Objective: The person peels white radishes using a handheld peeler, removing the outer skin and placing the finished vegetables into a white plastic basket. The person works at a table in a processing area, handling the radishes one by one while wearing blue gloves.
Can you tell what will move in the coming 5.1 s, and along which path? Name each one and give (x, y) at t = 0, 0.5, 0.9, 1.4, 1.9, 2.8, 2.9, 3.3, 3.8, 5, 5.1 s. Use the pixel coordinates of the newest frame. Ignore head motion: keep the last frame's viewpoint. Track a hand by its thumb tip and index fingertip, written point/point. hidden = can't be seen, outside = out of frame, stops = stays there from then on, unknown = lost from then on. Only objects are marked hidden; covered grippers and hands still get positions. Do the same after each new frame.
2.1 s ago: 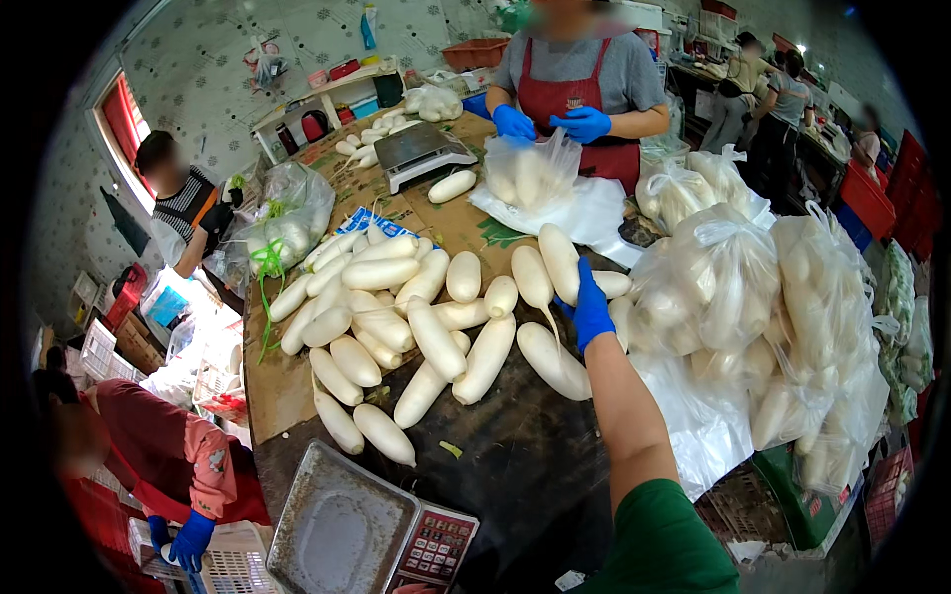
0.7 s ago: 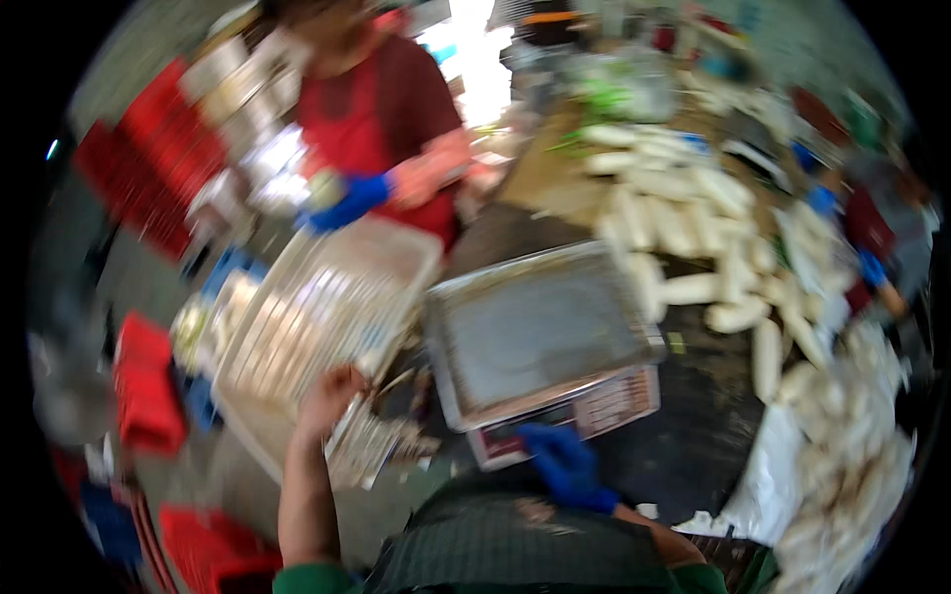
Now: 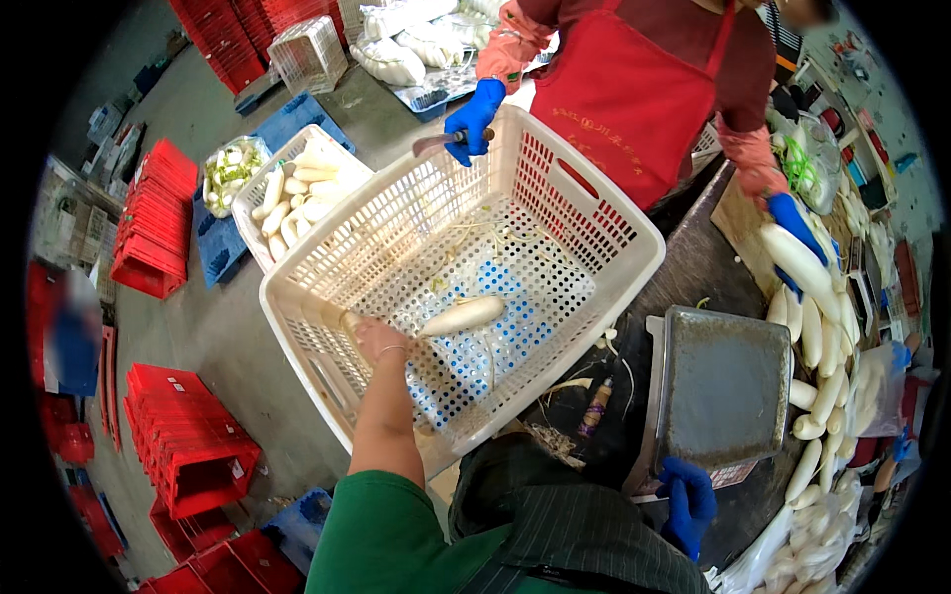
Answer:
white radish: (354, 324) (377, 328) (444, 326) (484, 430) (476, 467) (476, 471) (474, 468) (476, 464) (486, 472) (487, 458) (499, 439)
curved knife with purple handle: (597, 404) (597, 404) (597, 404) (597, 404) (597, 404) (593, 406) (595, 434) (532, 486) (488, 457) hidden hidden
left hand: (387, 332)/(367, 322) (393, 340)/(374, 339) (420, 314)/(448, 307) (458, 451)/(477, 372) (389, 473)/(428, 416) (501, 464)/(495, 429) (497, 459)/(492, 425) (504, 465)/(492, 421) (506, 490)/(488, 441) (481, 402)/(502, 400) (498, 400)/(514, 397)
right hand: (676, 480)/(673, 466) (638, 475)/(634, 458) (609, 462)/(604, 441) (544, 485)/(541, 476) (556, 462)/(551, 443) (597, 396)/(603, 373) (603, 422)/(589, 406) (558, 505)/(552, 462) (526, 461)/(522, 444) (562, 416)/(595, 384) (561, 418)/(592, 386)

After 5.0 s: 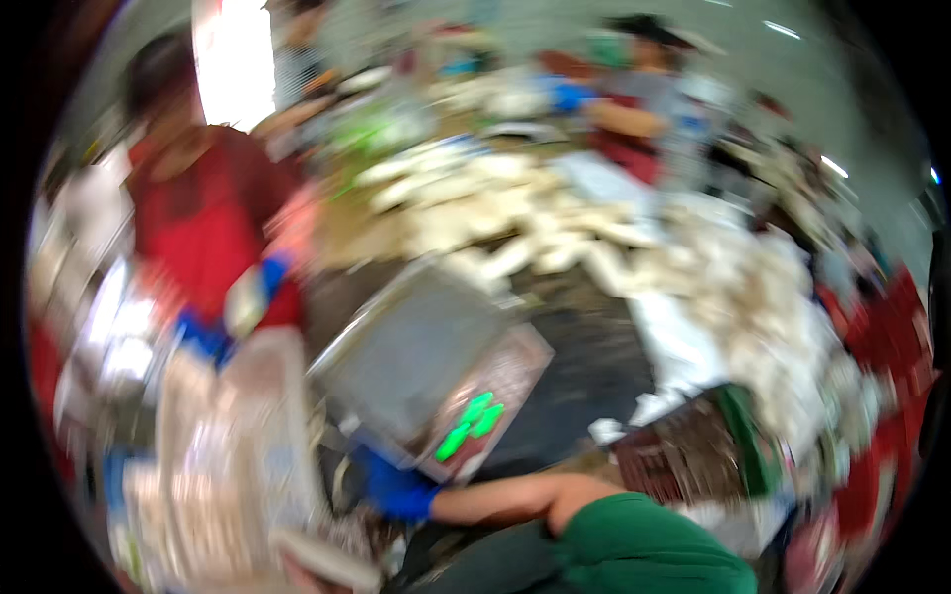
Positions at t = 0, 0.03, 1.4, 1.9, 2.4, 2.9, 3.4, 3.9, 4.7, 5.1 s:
white radish: (330, 563) (315, 548) (418, 370) (561, 230) (549, 169) hidden hidden hidden hidden hidden
bunch of radish root trimmings: (316, 438) (316, 438) (316, 438) (316, 438) (316, 438) (316, 438) (316, 438) (330, 432) (345, 449) (353, 454)
left hand: (281, 540)/(299, 527) (280, 530)/(297, 519) (298, 443)/(298, 444) (289, 485)/(291, 486) (299, 513)/(302, 515) (330, 507)/(321, 506) (352, 464)/(312, 406) (345, 442)/(316, 428) (333, 452)/(329, 459) (342, 456)/(334, 464)
right hand: (367, 490)/(359, 451) (366, 492)/(359, 454) (439, 439)/(429, 408) (567, 222)/(548, 232) (541, 184)/(542, 184) (502, 235)/(494, 224) (490, 316)/(477, 307) (495, 324)/(485, 319) (472, 356)/(461, 349) (476, 367)/(464, 360)

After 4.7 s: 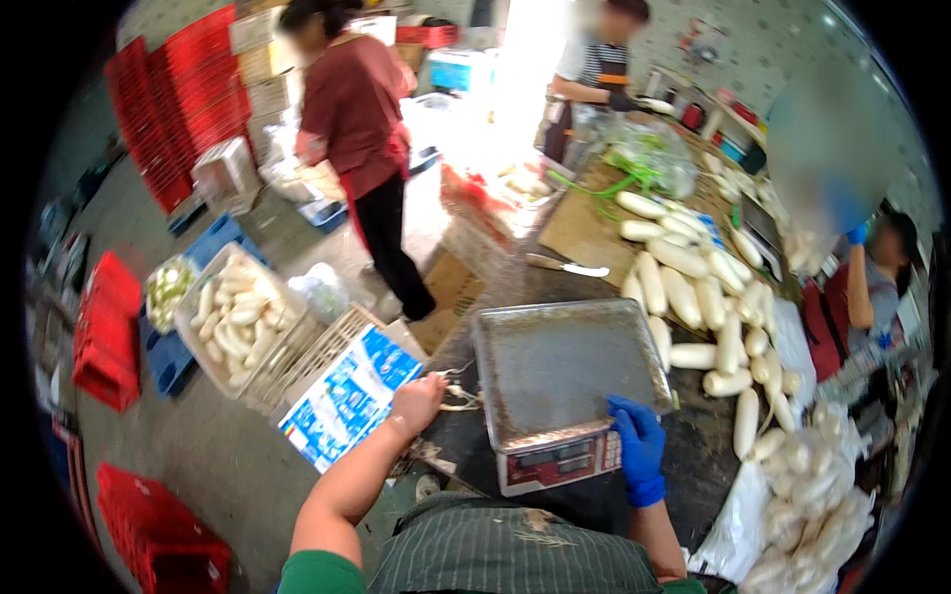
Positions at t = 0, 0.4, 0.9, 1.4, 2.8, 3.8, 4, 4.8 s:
white plastic basket full of radishes: (241, 322) (241, 322) (241, 322) (241, 322) (235, 316) (222, 312) (240, 309) (240, 301)
left hand: (445, 385)/(436, 387) (448, 395)/(435, 393) (449, 395)/(434, 391) (433, 393)/(421, 397) (212, 307)/(223, 319) (251, 566)/(255, 568) (250, 544)/(254, 548) (176, 461)/(180, 466)
right hand: (622, 416)/(618, 404) (617, 426)/(613, 413) (619, 420)/(614, 411) (620, 426)/(615, 416) (510, 465)/(498, 452) (270, 373)/(271, 351) (285, 374)/(292, 362) (276, 378)/(289, 373)

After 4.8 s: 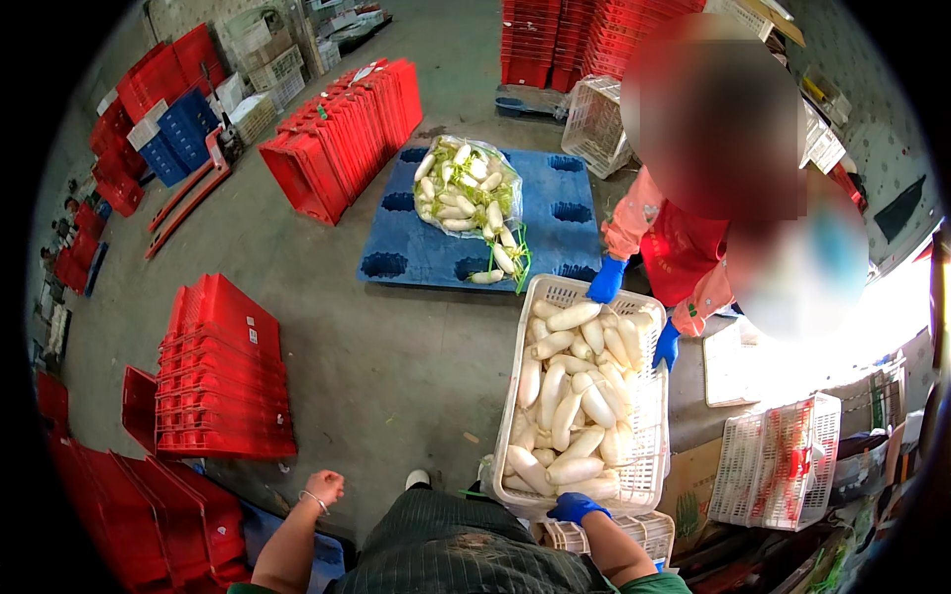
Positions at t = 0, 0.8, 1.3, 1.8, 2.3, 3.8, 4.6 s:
white plastic basket full of radishes: (584, 396) (547, 287) (564, 197) (573, 191) (575, 187) (448, 116) (448, 116)
left hand: (342, 478)/(341, 480) (241, 472)/(242, 475) (295, 493)/(298, 496) (367, 406)/(364, 413) (289, 423)/(293, 410) (312, 370)/(316, 366) (296, 340)/(304, 333)
right hand: (548, 515)/(559, 508) (534, 384)/(544, 396) (548, 292)/(555, 300) (565, 284)/(568, 286) (561, 288)/(565, 290) (392, 240)/(396, 245) (314, 243)/(318, 248)

